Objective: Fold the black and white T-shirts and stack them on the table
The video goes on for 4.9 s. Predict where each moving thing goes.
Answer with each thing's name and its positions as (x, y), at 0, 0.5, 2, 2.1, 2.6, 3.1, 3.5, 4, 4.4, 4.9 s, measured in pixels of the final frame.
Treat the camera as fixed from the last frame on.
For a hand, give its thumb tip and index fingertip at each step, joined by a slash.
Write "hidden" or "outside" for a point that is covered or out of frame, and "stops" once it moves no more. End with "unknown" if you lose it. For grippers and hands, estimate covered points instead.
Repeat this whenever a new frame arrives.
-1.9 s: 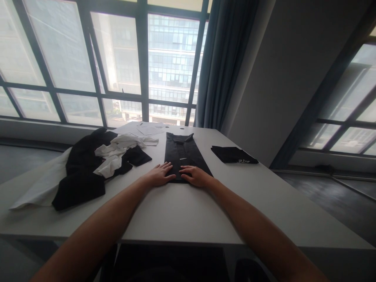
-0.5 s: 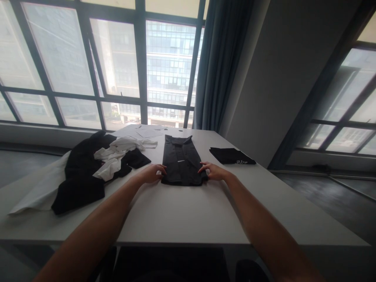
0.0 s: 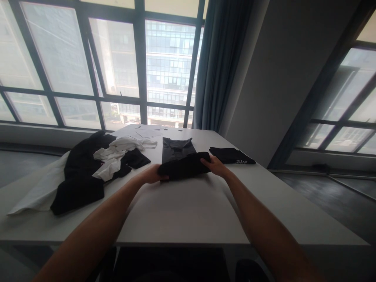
black T-shirt: (183, 161) (187, 172) (186, 169) (185, 167) (183, 168) (184, 168) (181, 161) (182, 161) (179, 157) (179, 157)
left hand: (169, 178)/(165, 175) (170, 170)/(167, 170) (162, 164)/(164, 159) (161, 166)/(164, 160) (170, 180)/(166, 167) (165, 176)/(170, 174) (163, 167)/(167, 166) (164, 180)/(168, 170) (158, 168)/(160, 161) (162, 169)/(162, 166)
right hand: (200, 160)/(199, 161) (201, 158)/(201, 159) (203, 159)/(202, 155) (203, 159)/(203, 157) (201, 170)/(200, 164) (203, 175)/(205, 171) (200, 165)/(200, 161) (202, 168)/(203, 165) (199, 164)/(199, 160) (197, 165)/(199, 163)

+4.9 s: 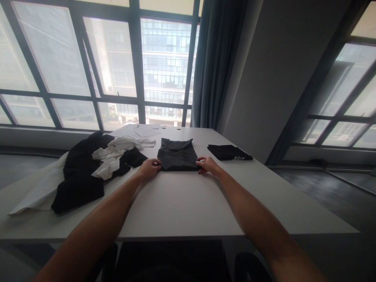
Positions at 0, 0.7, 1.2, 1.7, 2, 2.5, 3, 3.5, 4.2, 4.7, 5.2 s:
left hand: (161, 167)/(160, 164) (159, 167)/(160, 167) (162, 168)/(160, 167) (160, 167)/(160, 167) (174, 173)/(174, 165) unknown
right hand: (195, 162)/(197, 160) (198, 169)/(199, 167) (196, 170)/(199, 168) (199, 170)/(201, 168) (186, 166)/(188, 160) (179, 169)/(182, 162) (181, 167)/(184, 160) (185, 167)/(189, 161) (193, 161)/(200, 155) (189, 166)/(193, 160) (189, 166)/(193, 161)

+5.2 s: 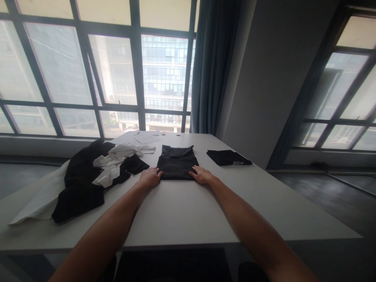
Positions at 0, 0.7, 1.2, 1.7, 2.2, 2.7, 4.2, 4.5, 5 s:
black T-shirt: (178, 163) (179, 171) (178, 170) (179, 169) (178, 175) (179, 174) (176, 165) (176, 166) (179, 166)
left hand: (163, 172)/(161, 170) (163, 170)/(159, 175) (172, 178)/(170, 171) (168, 175)/(163, 168) (177, 179)/(167, 175) (178, 181)/(174, 172) (166, 169)/(165, 170) (169, 187)/(167, 179) (167, 177)/(164, 174)
right hand: (189, 172)/(193, 167) (190, 166)/(195, 171) (184, 175)/(184, 171) (191, 171)/(194, 167) (181, 176)/(180, 170) (181, 175)/(180, 170) (188, 175)/(189, 171) (192, 163)/(194, 166) (198, 171)/(204, 173)

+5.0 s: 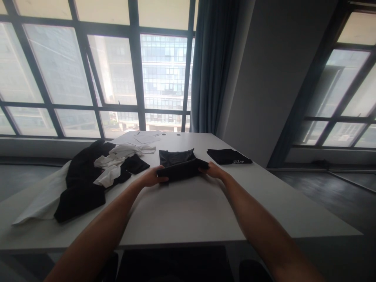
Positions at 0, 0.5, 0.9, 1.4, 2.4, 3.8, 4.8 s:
black T-shirt: (179, 165) (180, 164) (184, 171) (180, 184) (175, 180) (178, 169) (179, 167)
right hand: (198, 171)/(204, 172) (200, 173)/(205, 173) (206, 153)/(204, 155) (197, 156)/(196, 157) (191, 170)/(192, 168) (186, 181)/(185, 170) (201, 175)/(194, 176)

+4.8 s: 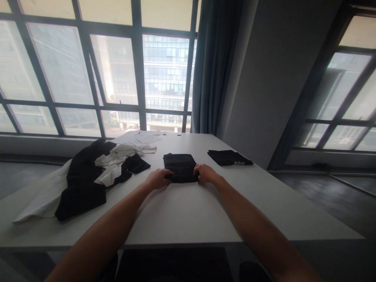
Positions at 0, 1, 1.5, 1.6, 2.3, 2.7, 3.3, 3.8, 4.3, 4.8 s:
left hand: (170, 181)/(173, 175) (181, 185)/(183, 173) (178, 187)/(181, 180) (178, 185)/(181, 181) (169, 185)/(172, 184) (161, 173)/(163, 173) (169, 181)/(171, 180) (177, 187)/(181, 179) (166, 174)/(171, 173) (174, 177)/(174, 179)
right hand: (201, 176)/(194, 177) (189, 175)/(190, 167) (197, 179)/(198, 168) (197, 179)/(197, 167) (199, 174)/(198, 167) (193, 180)/(191, 179) (205, 176)/(202, 174) (204, 176)/(194, 171) (193, 177)/(193, 177) (191, 182)/(189, 176)

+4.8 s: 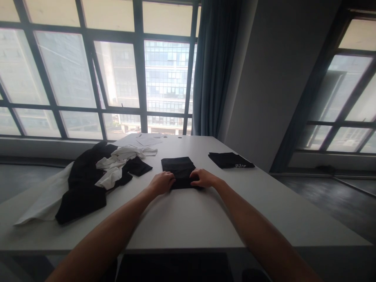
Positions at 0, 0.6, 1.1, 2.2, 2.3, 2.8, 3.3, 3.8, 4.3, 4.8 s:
left hand: (175, 180)/(174, 181) (175, 181)/(175, 180) (174, 181)/(174, 181) (173, 177)/(173, 178) (173, 177)/(173, 178) (177, 188)/(173, 182) (171, 186)/(173, 184) (178, 189)/(183, 179) (174, 187)/(177, 186) (164, 192)/(164, 187)
right hand: (192, 184)/(190, 179) (189, 183)/(188, 179) (195, 184)/(188, 179) (201, 182)/(195, 178) (201, 180)/(196, 178) (203, 182)/(197, 181) (205, 182)/(201, 183) (184, 182)/(181, 176) (192, 182)/(191, 175) (202, 182)/(195, 181)

